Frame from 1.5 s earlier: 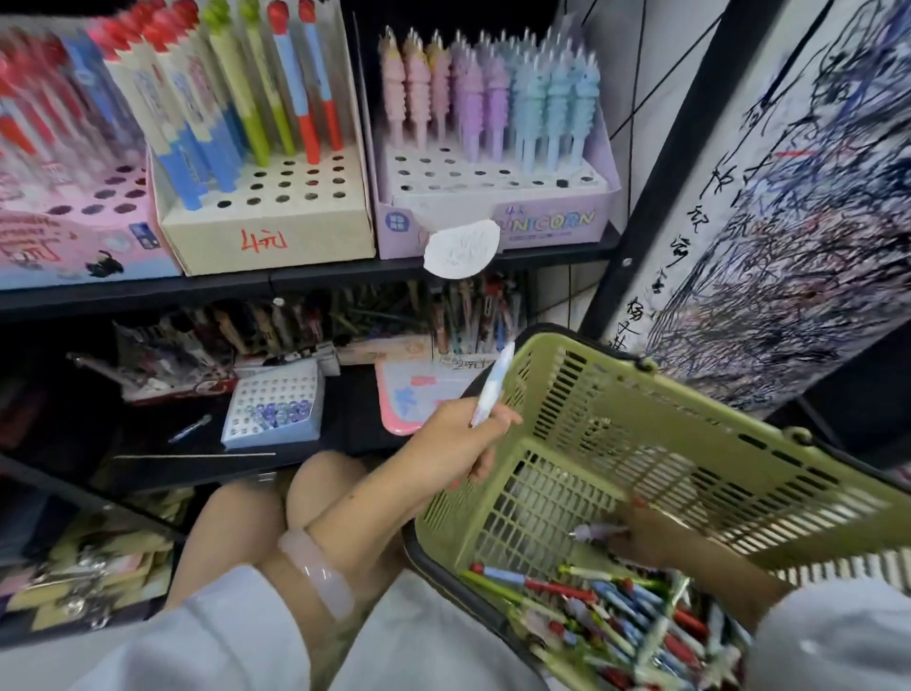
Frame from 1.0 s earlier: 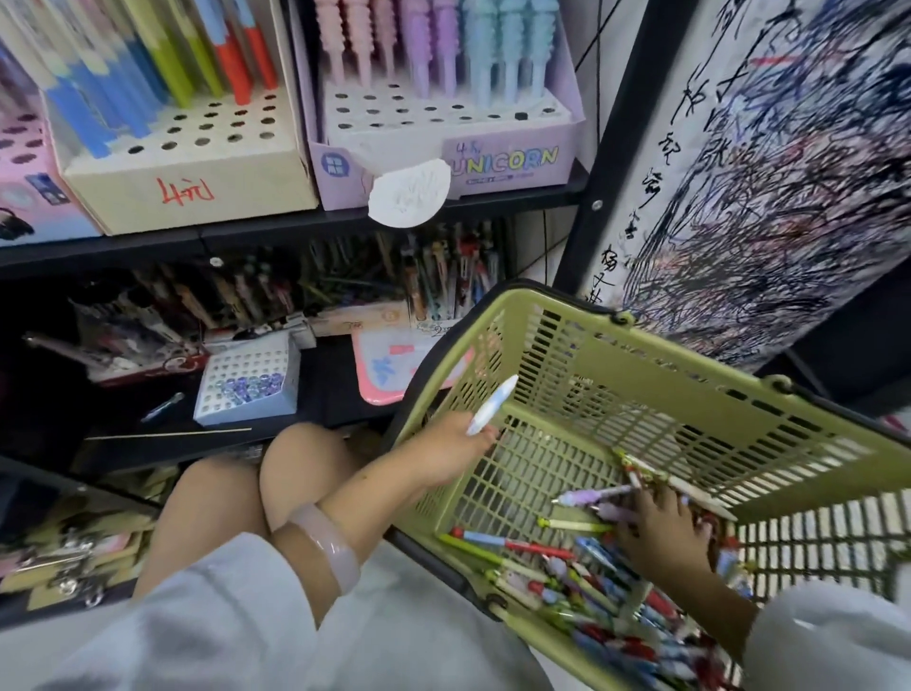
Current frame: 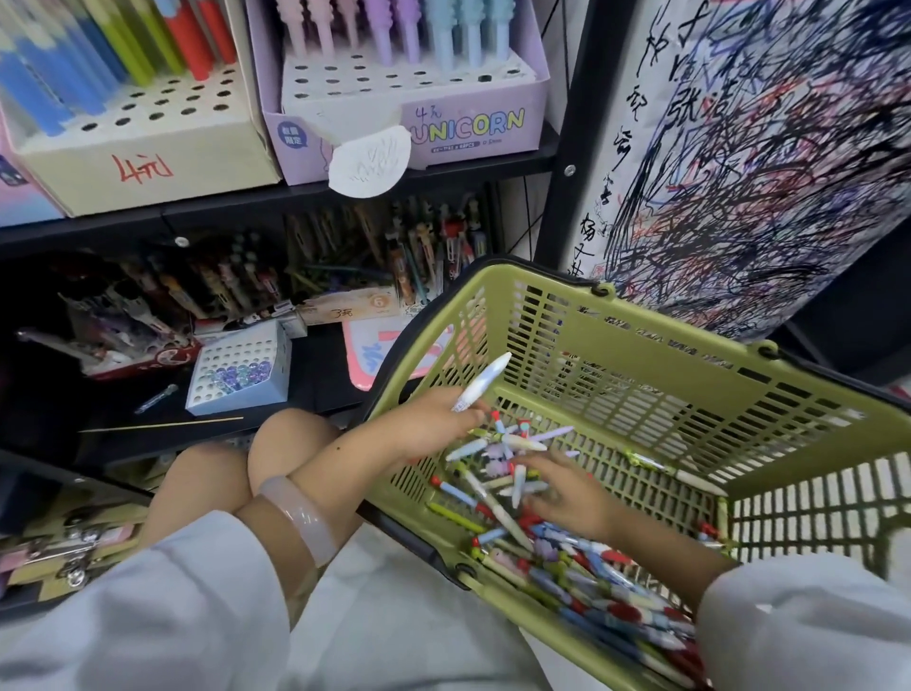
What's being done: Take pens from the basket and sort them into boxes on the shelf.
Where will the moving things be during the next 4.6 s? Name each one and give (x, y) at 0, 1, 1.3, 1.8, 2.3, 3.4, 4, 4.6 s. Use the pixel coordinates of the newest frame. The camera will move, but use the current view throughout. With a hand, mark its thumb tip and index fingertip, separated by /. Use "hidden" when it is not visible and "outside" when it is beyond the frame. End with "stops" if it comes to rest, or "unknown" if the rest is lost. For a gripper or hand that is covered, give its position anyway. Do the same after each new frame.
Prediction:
white and blue pen with pink end: (473, 393) (463, 387) (460, 383) (460, 388) (455, 375) (352, 258) (84, 173) outside
red and blue matchstick pen: hidden hidden hidden hidden hidden (379, 359) (197, 78) outside
pink unicorn pen: hidden hidden hidden hidden (507, 474) (385, 206) (76, 91) outside
green and white retractable pen: hidden hidden hidden hidden hidden (366, 198) (63, 92) outside
red and blue matchstick pen: hidden hidden hidden hidden hidden (339, 174) outside outside
left hand: (484, 404)/(497, 407) (469, 401)/(482, 407) (466, 399)/(477, 403) (467, 403)/(478, 405) (466, 386)/(478, 393) (394, 243)/(411, 252) (121, 151)/(150, 158) (31, 116)/(53, 154)
right hand: (518, 496)/(505, 450) (502, 421)/(508, 419) (477, 473)/(478, 437) (496, 519)/(480, 468) (508, 498)/(507, 461) (405, 178)/(373, 203) outside outside

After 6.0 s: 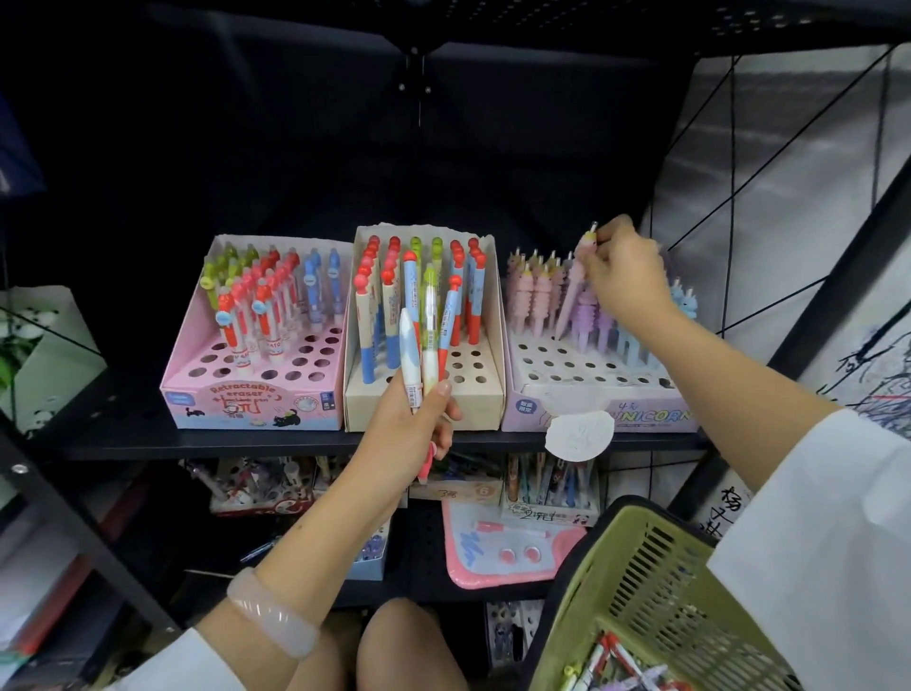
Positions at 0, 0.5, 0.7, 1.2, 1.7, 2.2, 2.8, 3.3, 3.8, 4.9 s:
white and blue pen with pink end: (414, 390) (410, 395) (409, 395) (388, 399) (383, 401) (397, 398) (410, 403) (351, 394) (274, 388) (68, 409)
pink unicorn pen: (575, 282) (562, 296) stops
red and blue matchstick pen: (447, 331) (445, 335) (446, 334) (491, 274) (455, 310) stops
green and white retractable pen: (430, 328) (427, 332) (425, 333) (404, 339) (401, 342) (416, 338) (435, 355) (430, 302) (343, 325) (207, 303)
red and blue matchstick pen: (413, 311) (408, 317) (408, 316) (386, 319) (383, 323) (399, 319) (421, 336) (368, 331) (261, 315) (58, 344)
left hand: (444, 375)/(455, 377) (441, 376)/(452, 387) (440, 376)/(454, 383) (421, 380)/(430, 382) (413, 389)/(418, 413) (426, 388)/(435, 408) (440, 390)/(454, 415) (381, 366)/(416, 376) (309, 368)/(316, 377) (101, 376)/(122, 378)
right hand: (585, 242)/(599, 239) (570, 276)/(582, 265) (567, 272)/(572, 259) (504, 232)/(502, 248) (441, 306)/(460, 323) (577, 286)/(556, 255) (433, 323)/(430, 327) (442, 279)/(422, 272) (348, 243)/(345, 272) (186, 274)/(218, 262)

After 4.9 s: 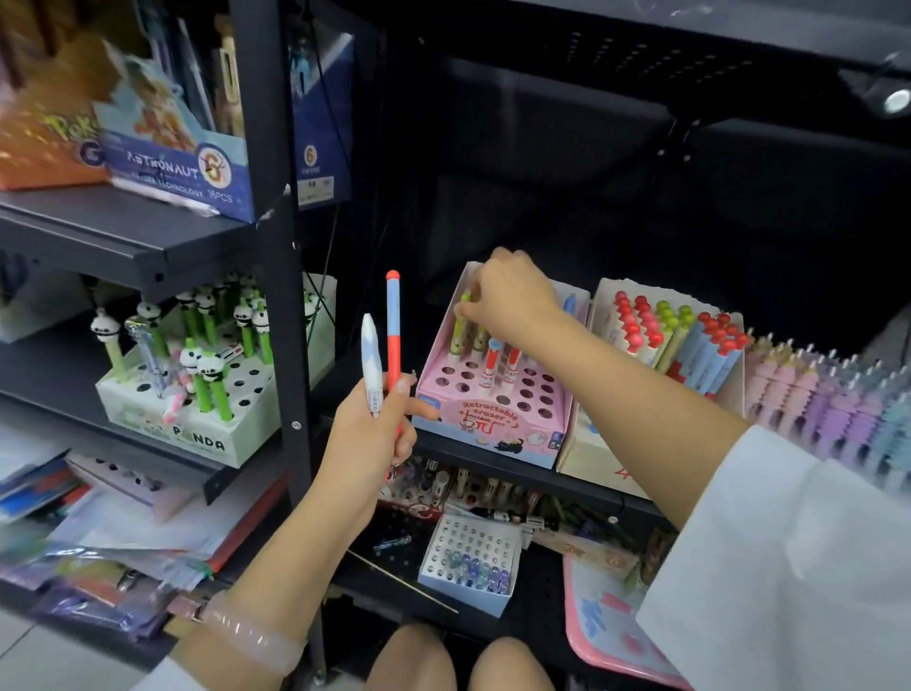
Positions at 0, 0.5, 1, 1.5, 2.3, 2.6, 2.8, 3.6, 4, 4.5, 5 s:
white and blue pen with pink end: (374, 395) (471, 401) (599, 428) (639, 438) (692, 435) (673, 394) (594, 371) (511, 366) hidden hidden hidden
red and blue matchstick pen: (393, 342) (514, 325) (764, 372) (724, 385) hidden hidden hidden (725, 387) stops
left hand: (403, 373)/(414, 378) (501, 385)/(520, 381) (611, 413)/(623, 419) (644, 428)/(671, 442) (656, 427)/(672, 458) (653, 438)/(668, 425) (575, 412)/(590, 410) (475, 426)/(489, 397) (655, 561)/(676, 545) outside outside
right hand: (457, 294)/(477, 288) (514, 299)/(506, 317) (767, 346)/(782, 354) (716, 375)/(724, 374) (707, 448)/(688, 426) (687, 350)/(704, 342) (618, 318)/(610, 316) (510, 354)/(529, 360) (671, 530)/(655, 524) outside outside

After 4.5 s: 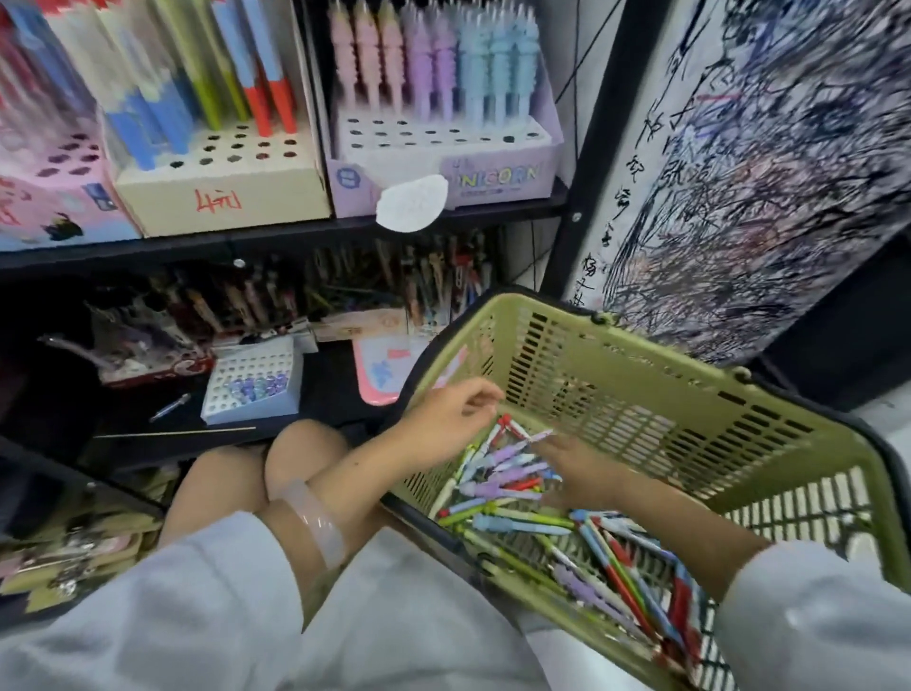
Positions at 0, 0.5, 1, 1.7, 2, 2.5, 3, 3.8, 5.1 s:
green matchstick pen: hidden hidden hidden (510, 300) (497, 284) (515, 271) (459, 276) (272, 9) outside
blue unicorn pen: hidden hidden hidden (524, 355) (516, 349) (510, 335) (453, 319) (179, 204) outside
purple unicorn pen: hidden hidden hidden (521, 325) (512, 313) (519, 277) (398, 240) (192, 175) (11, 82)
purple unicorn pen: hidden hidden hidden (480, 390) (476, 379) (473, 355) (417, 342) (188, 260) (31, 188)
green matchstick pen: hidden hidden hidden (487, 431) (492, 429) (493, 376) (440, 355) (206, 324) (69, 258)
left hand: (498, 403)/(512, 395) (490, 408)/(503, 402) (474, 396)/(491, 390) (520, 400)/(511, 350) (517, 408)/(538, 369) (515, 371)/(518, 344) (460, 347)/(461, 334) (231, 250)/(228, 255) (84, 177)/(87, 176)
right hand: (538, 492)/(526, 442) (519, 495)/(489, 465) (508, 482)/(499, 447) (483, 350)/(471, 347) (476, 334)/(460, 339) (508, 299)/(509, 246) (489, 265)/(451, 274) (311, 62)/(304, 37) outside

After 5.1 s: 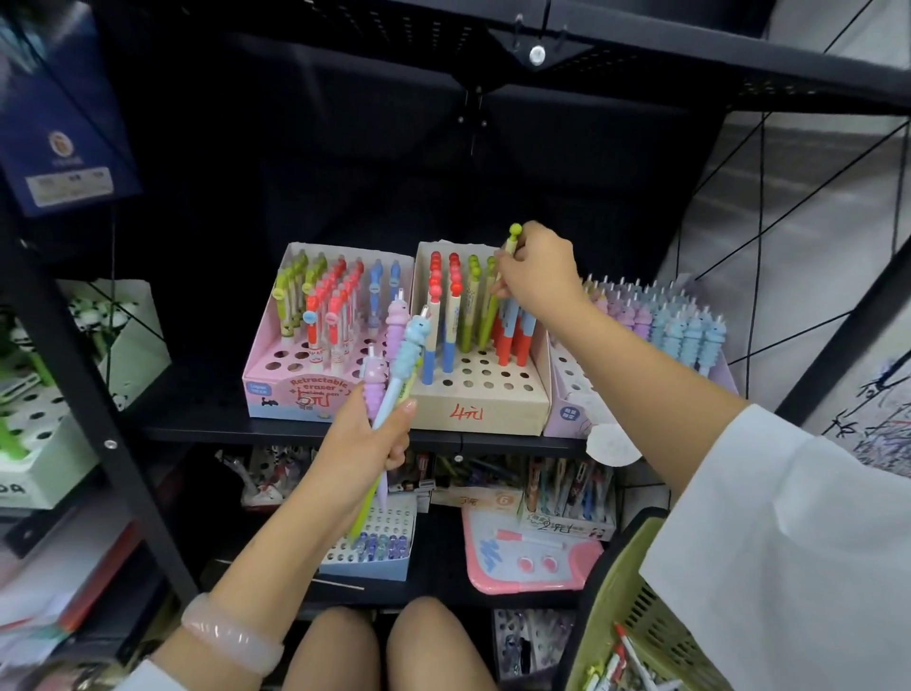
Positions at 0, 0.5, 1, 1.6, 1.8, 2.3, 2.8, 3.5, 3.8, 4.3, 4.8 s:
green matchstick pen: (498, 285) (490, 307) stops
blue unicorn pen: (403, 368) (411, 369) (429, 372) (702, 315) (708, 334) (688, 352) (705, 352) stops
purple unicorn pen: (394, 336) (403, 338) (416, 344) (534, 347) (553, 352) (544, 357) (566, 332) (647, 322) (633, 342) stops
purple unicorn pen: (376, 402) (381, 402) (398, 403) (512, 399) (528, 403) (519, 406) (513, 404) (498, 405) (501, 404) (516, 398) (671, 315)
green matchstick pen: (382, 456) (389, 460) (407, 462) (516, 443) (533, 447) (526, 450) (518, 450) (507, 441) (511, 440) (518, 451) (526, 443)
left hand: (411, 399)/(412, 398) (420, 400)/(417, 399) (438, 402)/(435, 390) (538, 393)/(540, 407) (556, 397)/(560, 409) (548, 401)/(550, 411) (544, 402)/(544, 411) (514, 404)/(525, 395) (522, 404)/(529, 394) (538, 406)/(536, 393) (538, 414)/(544, 406)
right hand: (505, 248)/(510, 256) (507, 262)/(493, 265) (443, 325)/(440, 339) (707, 272)/(719, 280) (715, 294)/(723, 300) (681, 341)/(707, 339) (580, 299)/(575, 298) (652, 292)/(665, 281) (643, 332)/(652, 328) (522, 365)/(519, 364) (670, 277)/(696, 269)

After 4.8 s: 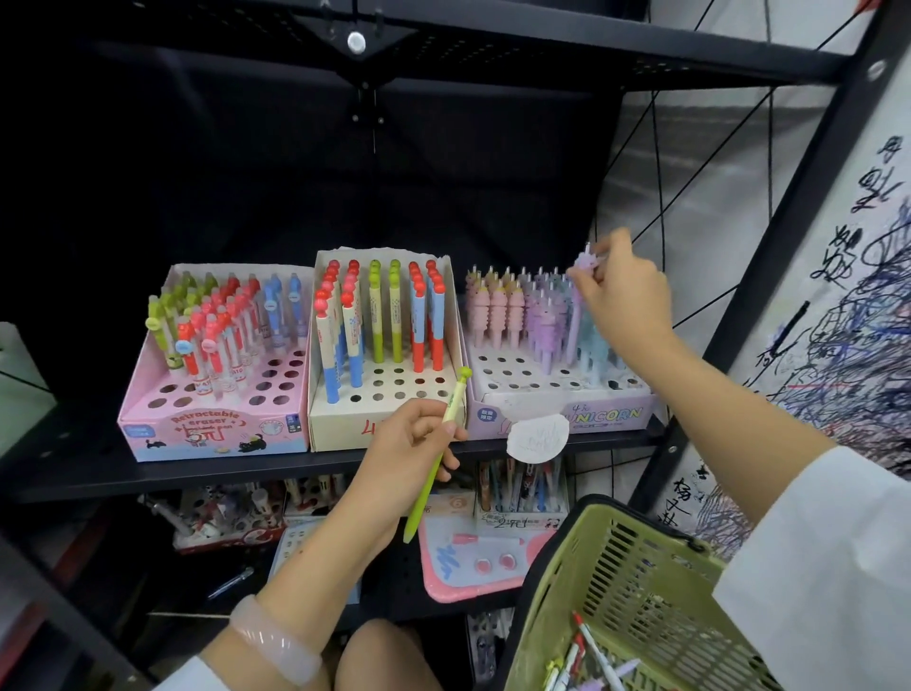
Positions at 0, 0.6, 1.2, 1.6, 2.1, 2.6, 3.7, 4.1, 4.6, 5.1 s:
purple unicorn pen: (578, 302) (578, 311) (566, 335) stops
green matchstick pen: (437, 453) (429, 458) (425, 455) (422, 443) (395, 293) (375, 325) hidden hidden hidden hidden
bunch of green, red and blue pens: hidden hidden hidden hidden hidden hidden outside outside (666, 676) (558, 546)
left hand: (448, 421)/(454, 411) (439, 426)/(446, 417) (435, 423)/(444, 415) (428, 407)/(427, 400) (339, 391)/(347, 380) (299, 412)/(310, 395) (611, 646)/(629, 644) (612, 654)/(630, 651) (624, 657)/(623, 623) (578, 584)/(578, 593)
right hand: (573, 264)/(598, 254) (573, 274)/(598, 265) (576, 302)/(580, 304) (475, 329)/(463, 338) (409, 255)/(413, 262) (376, 316)/(380, 322) outside outside (633, 657)/(638, 651) (537, 517)/(535, 520)

